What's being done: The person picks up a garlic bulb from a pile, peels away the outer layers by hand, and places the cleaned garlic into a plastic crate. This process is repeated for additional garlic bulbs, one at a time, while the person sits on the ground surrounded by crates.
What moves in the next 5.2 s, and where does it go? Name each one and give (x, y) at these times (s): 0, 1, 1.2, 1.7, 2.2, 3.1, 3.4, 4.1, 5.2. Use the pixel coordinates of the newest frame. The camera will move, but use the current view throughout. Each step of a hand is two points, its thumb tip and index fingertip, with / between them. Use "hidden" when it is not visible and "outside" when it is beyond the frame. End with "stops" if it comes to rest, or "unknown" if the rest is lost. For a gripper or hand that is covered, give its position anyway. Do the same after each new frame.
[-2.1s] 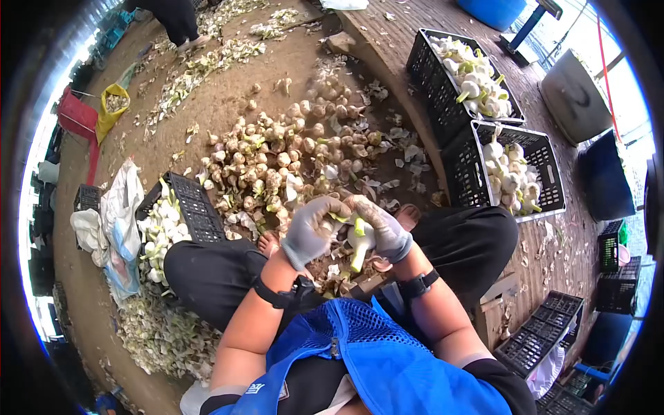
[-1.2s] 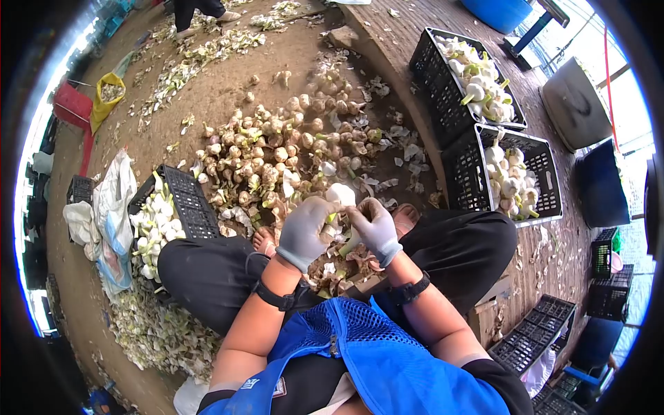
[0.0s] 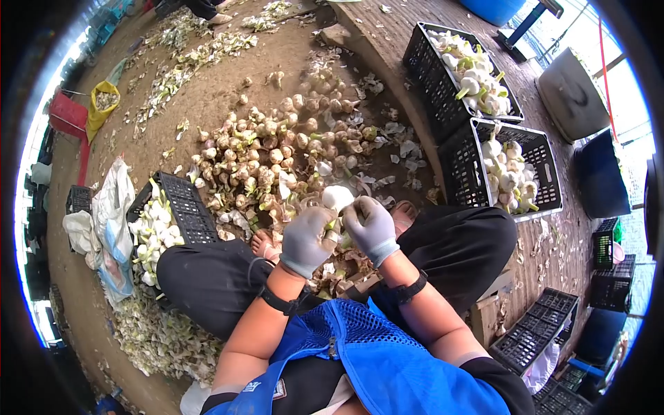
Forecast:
garlic bulb with long green stem: hidden hidden hidden hidden (361, 194) (347, 220) (348, 215) (348, 243) (339, 203)
left hand: (336, 223)/(333, 216) (348, 225)/(341, 207) (314, 196)/(296, 180) (284, 178)/(280, 176) (332, 172)/(347, 166) (330, 208)/(328, 184) (323, 208)/(326, 190) (330, 215)/(331, 202) (330, 227)/(332, 210)
right hand: (347, 210)/(354, 210) (508, 135)/(516, 127) (521, 148)/(535, 145) (360, 197)/(358, 177) (352, 210)/(369, 186) (341, 235)/(356, 213) (345, 229)/(355, 201) (362, 226)/(334, 202) (355, 208)/(359, 205)

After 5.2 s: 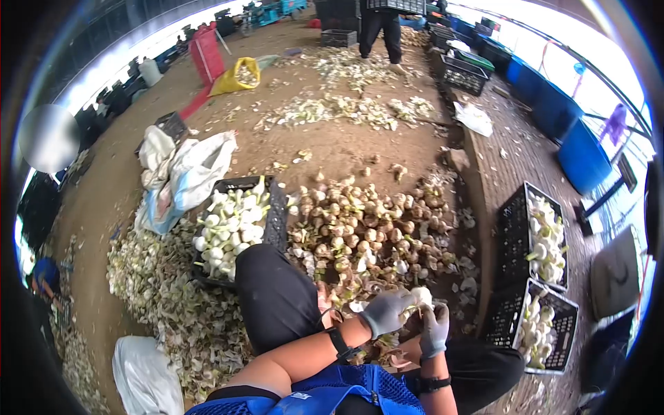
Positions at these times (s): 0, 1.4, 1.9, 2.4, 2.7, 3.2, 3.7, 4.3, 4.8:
garlic bulb with long green stem: (420, 299) (421, 316) hidden hidden hidden (433, 359) (411, 344) (440, 334) (463, 326)
garlic bulb with thin stem: hidden hidden (426, 297) (454, 301) (437, 314) (429, 333) (414, 321) (415, 276) (462, 296)
left hand: (407, 312)/(417, 300) (388, 229)/(390, 212) (436, 283)/(437, 282) (465, 305)/(468, 299) (433, 296)/(448, 282) (414, 322)/(424, 324) (386, 310)/(400, 288) (400, 274)/(407, 275) (424, 317)/(438, 302)
right hand: (426, 308)/(429, 307) (425, 310)/(418, 309) (422, 302)/(443, 293) (450, 341)/(470, 333) (444, 342)/(471, 322) (433, 340)/(418, 336) (416, 327)/(404, 322) (420, 326)/(430, 314) (470, 308)/(462, 304)

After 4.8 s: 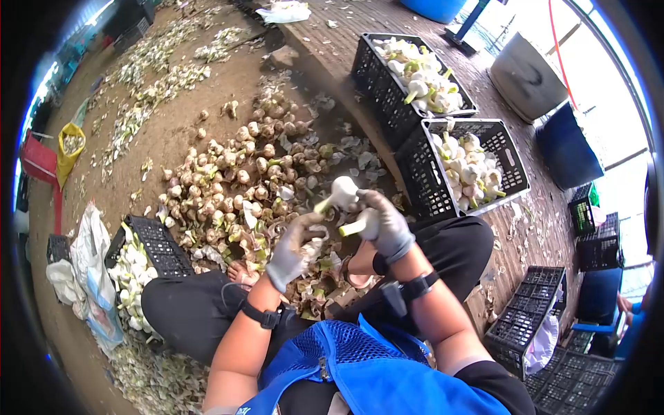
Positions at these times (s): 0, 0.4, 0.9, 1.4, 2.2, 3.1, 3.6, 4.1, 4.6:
garlic bulb with long green stem: (367, 223) (381, 209) (372, 171) (350, 188) hidden hidden hidden hidden hidden
garlic bulb with thin stem: (343, 192) (365, 159) (364, 155) (346, 169) hidden hidden hidden hidden hidden
large garlic bulb: hidden hidden hidden hidden hidden hidden (300, 192) (332, 224) (334, 229)
left hand: (319, 241)/(321, 217) (310, 253)/(311, 239) (317, 253)/(320, 241) (316, 255)/(321, 241) (325, 267)/(328, 252) (313, 247)/(315, 234) (288, 197)/(283, 190) (310, 208)/(317, 197) (306, 233)/(312, 198)
right hand: (360, 200)/(349, 200) (376, 195)/(376, 196) (360, 154)/(369, 150) (355, 173)/(348, 171) (367, 170)/(364, 174) (290, 138)/(288, 128) (298, 209)/(301, 179) (331, 239)/(332, 217) (330, 244)/(343, 218)

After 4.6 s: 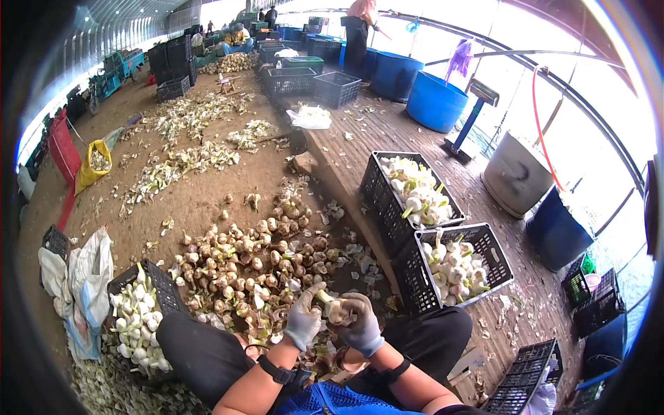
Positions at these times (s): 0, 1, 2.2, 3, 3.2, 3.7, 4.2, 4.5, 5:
large garlic bulb: (338, 310) (345, 336) (313, 296) (323, 297) (315, 294) (327, 304) (330, 311) (328, 310) (314, 306)
left hand: (315, 312)/(324, 286) (303, 313)/(306, 310) (299, 303)/(304, 296) (305, 303)/(310, 301) (301, 300)/(310, 299) (312, 309)/(316, 303) (313, 312)/(317, 308) (315, 318)/(317, 312) (307, 312)/(308, 308)
right hand: (334, 321)/(346, 302) (353, 320)/(327, 302) (382, 309)/(374, 301) (359, 295)/(351, 299) (325, 319)/(336, 288) (359, 293)/(351, 299) (354, 298)/(353, 308) (332, 306)/(326, 298) (331, 298)/(326, 294)

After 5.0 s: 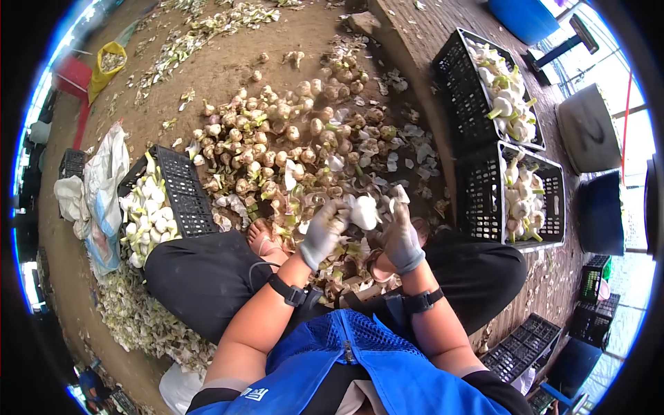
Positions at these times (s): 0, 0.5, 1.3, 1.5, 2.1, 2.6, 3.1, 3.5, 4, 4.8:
large garlic bulb: (363, 212) (378, 228) (387, 237) (387, 244) (383, 258) (373, 291) (391, 238) (374, 244) (371, 259) hidden
garlic bulb with green stem: hidden hidden (368, 226) (371, 231) (385, 227) (361, 265) (365, 206) (368, 210) (382, 221) hidden
left hand: (352, 218)/(354, 212) (264, 193)/(259, 185) (348, 203)/(354, 183) (353, 214)/(352, 183) (357, 240)/(376, 243) (325, 226)/(326, 205) (341, 211)/(346, 205) (342, 211)/(342, 204) (354, 227)/(360, 212) (322, 169)/(310, 149)
right hand: (390, 205)/(381, 195) (379, 216)/(368, 213) (361, 235)/(383, 209) (362, 237)/(384, 218) (399, 221)/(375, 220) (382, 255)/(351, 261) (412, 214)/(397, 218) (382, 222)/(382, 218) (379, 225)/(382, 201) (350, 265)/(356, 257)

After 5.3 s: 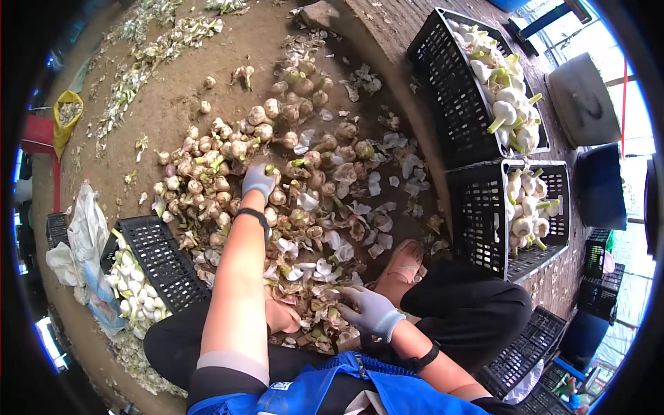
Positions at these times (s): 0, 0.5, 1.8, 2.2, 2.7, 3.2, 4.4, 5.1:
garlic bulb with thick green stem: (264, 172) (371, 272) (379, 356) (363, 309) (357, 319) (348, 315) (382, 320) (380, 327)
purplish garlic bulb: hidden hidden hidden hidden hidden (310, 163) (356, 334) (356, 338)
left hand: (275, 177)/(265, 163) (347, 265)/(349, 249) (310, 306)/(308, 289) (335, 320)/(334, 310) (325, 325)/(336, 305) (318, 174)/(305, 157) (331, 324)/(328, 297) (331, 330)/(327, 299)
right hand: (341, 309)/(338, 290) (359, 298)/(384, 258) (409, 353)/(359, 317) (394, 301)/(388, 276) (346, 331)/(348, 303) (338, 318)/(332, 307) (350, 341)/(363, 335) (349, 349)/(361, 338)

